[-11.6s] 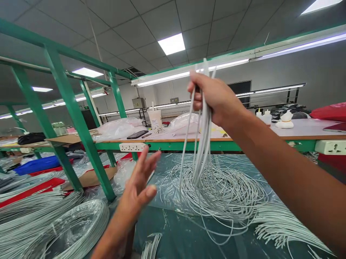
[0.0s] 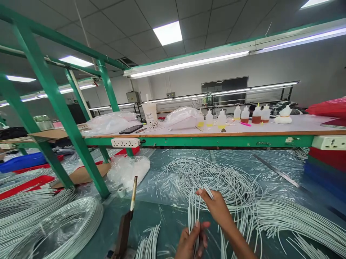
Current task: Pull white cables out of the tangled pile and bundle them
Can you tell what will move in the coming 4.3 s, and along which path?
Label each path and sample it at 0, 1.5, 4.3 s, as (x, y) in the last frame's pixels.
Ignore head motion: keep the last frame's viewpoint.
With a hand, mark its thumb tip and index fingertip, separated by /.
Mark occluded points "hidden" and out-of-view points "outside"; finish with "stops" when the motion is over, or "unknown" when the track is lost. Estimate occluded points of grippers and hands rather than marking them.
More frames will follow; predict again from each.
bundle of white cables: (195, 214) (195, 210) (215, 208)
left hand: (199, 219)/(210, 224) (195, 202)/(209, 215) (197, 221)/(203, 225)

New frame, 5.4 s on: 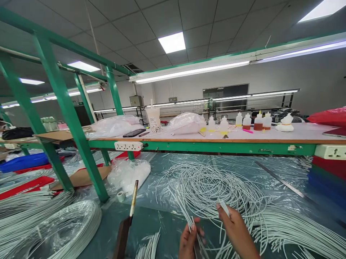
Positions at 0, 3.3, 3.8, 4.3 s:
bundle of white cables: (223, 227) (226, 226) (208, 224) (203, 179)
right hand: (216, 203)/(221, 219) (216, 193)/(220, 210) (192, 191)/(196, 211) (203, 209)/(200, 200)

